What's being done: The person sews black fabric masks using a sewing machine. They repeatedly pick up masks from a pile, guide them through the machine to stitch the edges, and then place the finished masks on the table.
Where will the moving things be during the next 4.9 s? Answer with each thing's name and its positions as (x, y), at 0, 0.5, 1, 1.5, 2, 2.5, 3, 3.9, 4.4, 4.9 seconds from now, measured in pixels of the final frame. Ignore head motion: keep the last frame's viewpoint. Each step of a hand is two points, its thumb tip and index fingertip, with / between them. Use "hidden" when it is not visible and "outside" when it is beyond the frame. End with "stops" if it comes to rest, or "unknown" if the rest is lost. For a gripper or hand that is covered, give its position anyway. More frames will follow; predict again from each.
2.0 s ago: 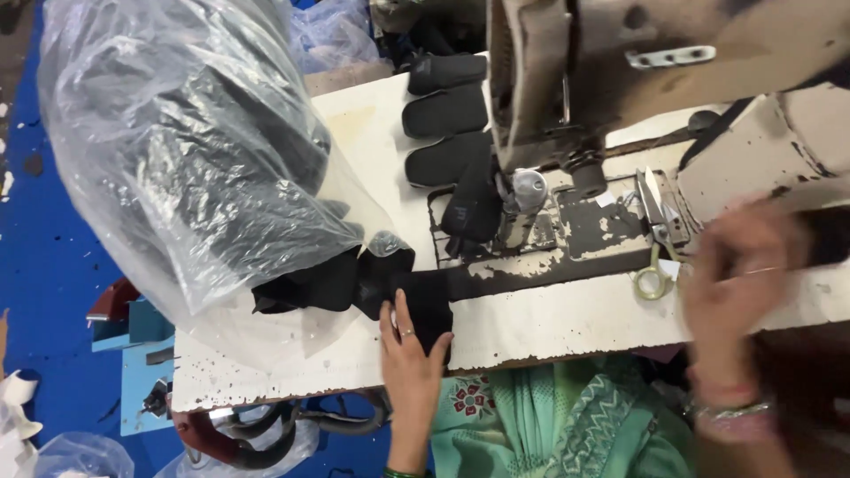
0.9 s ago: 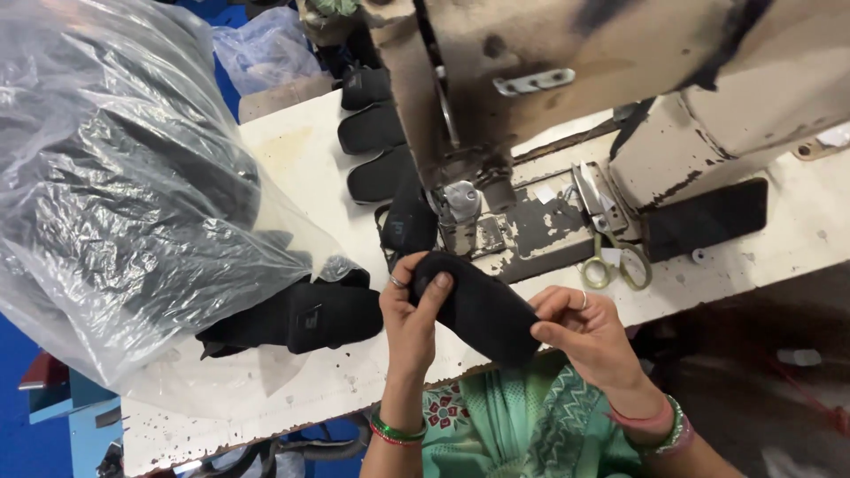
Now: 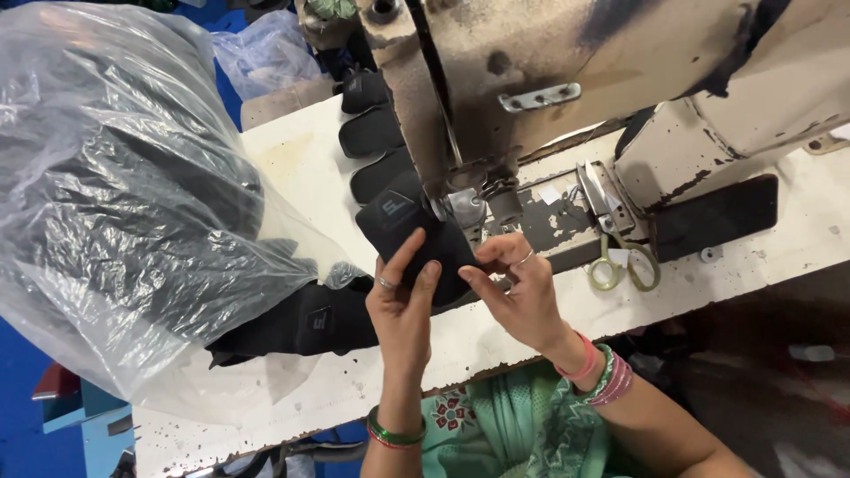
black fabric mask piece: (418, 239) (411, 236) (408, 231) (395, 215) (407, 240) (396, 248) (412, 267) (420, 241) (401, 213) (398, 169)
black fabric mask piece: (335, 319) (335, 319) (335, 319) (335, 319) (335, 319) (335, 319) (335, 319) (335, 319) (335, 319) (327, 337)
left hand: (437, 267)/(419, 233) (429, 265)/(411, 222) (436, 267)/(405, 210) (431, 238)/(393, 189) (432, 263)/(395, 226) (406, 262)/(364, 235) (401, 286)/(383, 260) (439, 268)/(403, 261) (422, 237)/(375, 218) (325, 331)/(272, 330)
right hand: (466, 271)/(482, 254) (705, 184)/(708, 170) (800, 134)/(823, 117) (555, 289)/(555, 276) (457, 269)/(458, 257) (453, 246)/(460, 256) (455, 250)/(451, 254) (499, 246)/(502, 228) (811, 139)/(836, 108) (701, 218)/(702, 203)

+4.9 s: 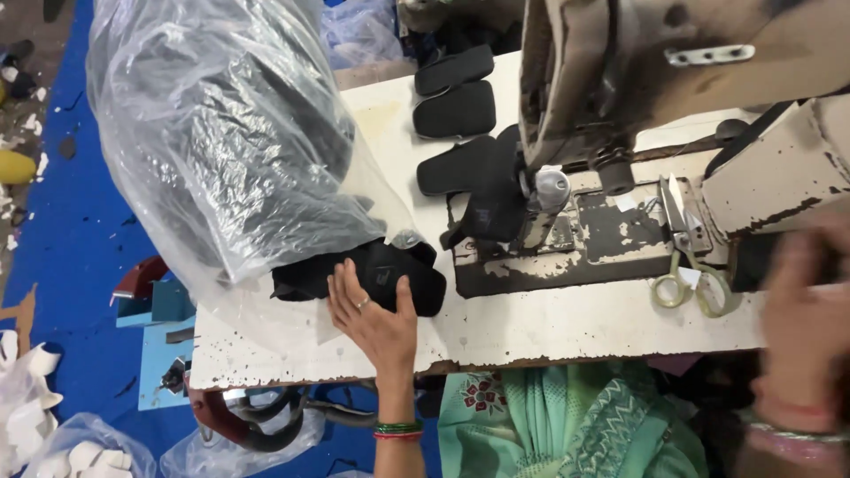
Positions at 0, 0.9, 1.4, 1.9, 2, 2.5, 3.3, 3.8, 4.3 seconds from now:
black fabric mask piece: (398, 281) (569, 277) (541, 192) (541, 191) (540, 190) (539, 176) (542, 146) (539, 185) (527, 190)
left hand: (394, 277)/(351, 263) (541, 259)/(534, 240) (509, 171)/(502, 159) (502, 233)/(461, 193) (509, 234)/(476, 193) (516, 220)/(506, 179) (531, 204)/(504, 148) (534, 239)/(490, 187) (501, 217)/(507, 205)
right hand: (803, 243)/(808, 229) (617, 316)/(624, 309) (558, 231)/(582, 222) (541, 237)/(558, 230) (540, 237)/(557, 231) outside (592, 285)/(595, 269) (541, 256)/(541, 237) (537, 224)/(520, 228)

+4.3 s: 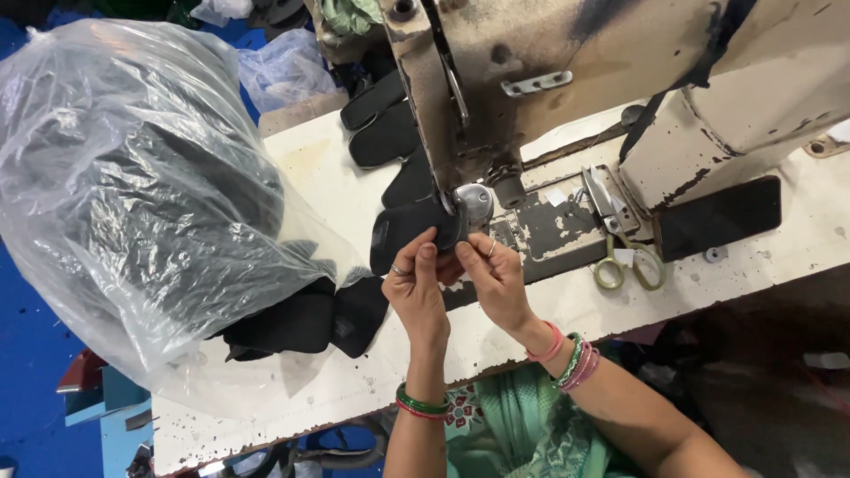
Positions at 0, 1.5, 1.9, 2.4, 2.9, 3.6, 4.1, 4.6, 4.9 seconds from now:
black fabric mask piece: (418, 234) (442, 256) (440, 239) (414, 217) stops
black fabric mask piece: (359, 315) (359, 315) (359, 315) (359, 315) (359, 315) (375, 315) (510, 306) (502, 292) (497, 282)
left hand: (428, 247)/(433, 233) (445, 283)/(433, 273) (450, 268)/(425, 257) (420, 238)/(384, 224) (414, 266)/(376, 247) (391, 333)/(381, 314) (456, 363)/(445, 332) (482, 276)/(476, 257) (469, 251)/(464, 235)
right hand: (462, 248)/(448, 254) (470, 240)/(483, 230) (481, 233)/(499, 224) (768, 161)/(765, 141) (787, 203)/(786, 175) (575, 392)/(511, 314) (539, 322)/(535, 279) (552, 318)/(560, 297) (557, 304)/(547, 297)

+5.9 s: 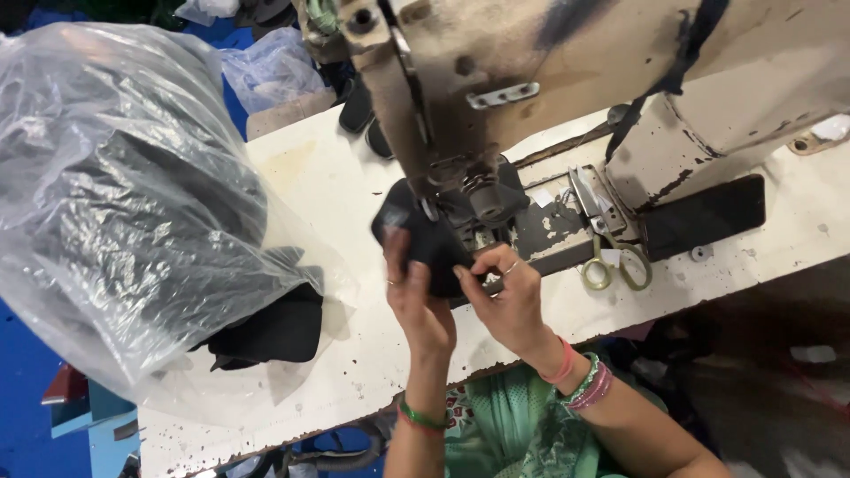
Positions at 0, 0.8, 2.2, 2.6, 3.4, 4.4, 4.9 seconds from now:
black fabric mask piece: (421, 239) (414, 233) (394, 242) (395, 247) (404, 255) (413, 240) (388, 221)
left hand: (417, 264)/(398, 233) (434, 267)/(408, 212) (424, 260)/(414, 235) (430, 264)/(430, 242) (395, 275)/(369, 252) (428, 263)/(396, 257) (403, 234)/(365, 218)
right hand: (460, 268)/(480, 268) (773, 132)/(838, 101) (448, 253)/(433, 256) (450, 261)/(442, 259) (444, 254)/(437, 257) (479, 231)/(488, 216) (762, 154)/(797, 134)

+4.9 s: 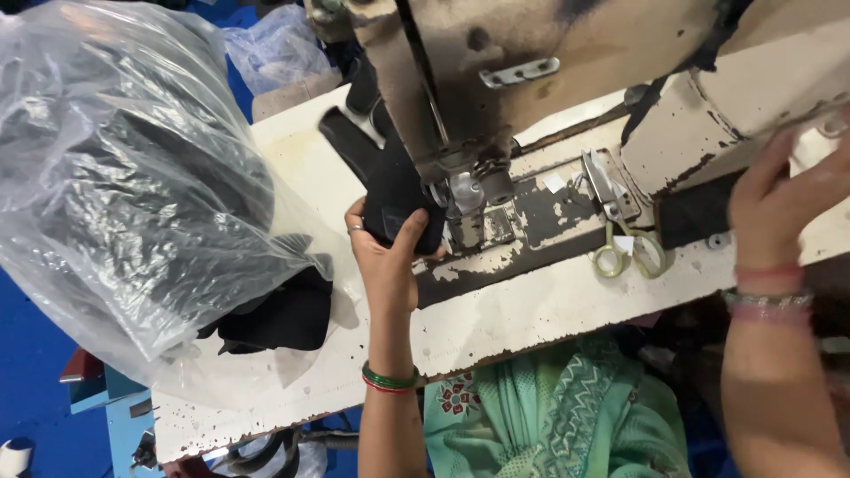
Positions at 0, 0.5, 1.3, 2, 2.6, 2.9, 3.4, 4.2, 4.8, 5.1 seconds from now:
black fabric mask piece: (402, 199) (415, 187) (415, 187) (415, 187) hidden hidden hidden hidden hidden hidden
black fabric mask piece: (283, 317) (257, 327) (473, 320) (479, 265) (436, 215) (431, 215) (427, 209) (406, 177) (406, 212) (403, 215)
left hand: (419, 212)/(380, 196) (324, 327)/(314, 314) (462, 313)/(445, 275) (450, 231)/(441, 215) (407, 186)/(369, 165) (453, 245)/(442, 213) (455, 245)/(427, 190) (448, 210)/(406, 164) (438, 238)/(424, 208) (441, 233)/(430, 207)
right hand: (793, 133)/(832, 112) (686, 212)/(698, 191) (508, 312)/(510, 291) (535, 281)/(544, 281) (472, 241)/(496, 233) (495, 237)/(504, 226) (789, 129)/(842, 102) (516, 274)/(515, 262) (459, 234)/(452, 245) (458, 229)/(462, 247)

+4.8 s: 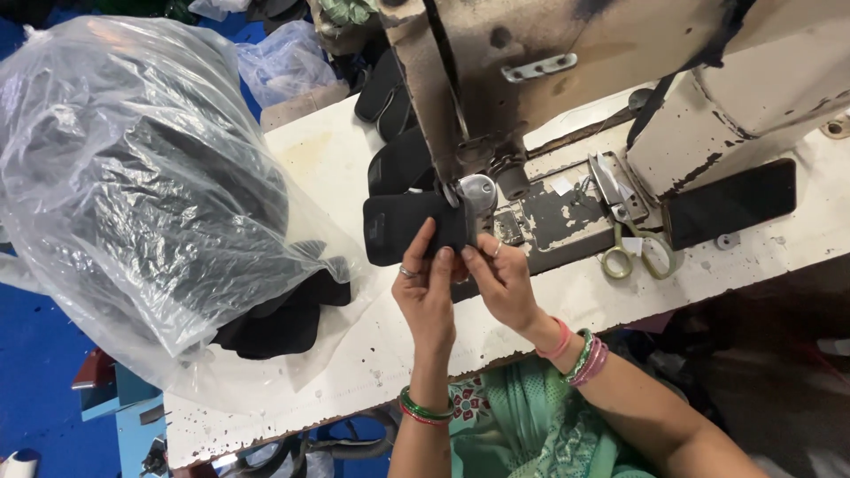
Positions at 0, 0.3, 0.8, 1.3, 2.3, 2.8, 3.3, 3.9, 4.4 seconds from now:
black fabric mask piece: (414, 227) (412, 230) (413, 240) (444, 258) (405, 213) (444, 210) stops
left hand: (445, 252)/(431, 222) (449, 248)/(438, 222) (403, 251)/(370, 230) (459, 288)/(438, 266) (421, 228)/(398, 209) (321, 329)/(308, 326) (289, 327)/(289, 319) (294, 343)/(276, 333) (301, 385)/(290, 372)
right hand: (467, 249)/(460, 259) (466, 244)/(469, 261) (469, 230)/(462, 241) (477, 249)/(476, 234) unknown

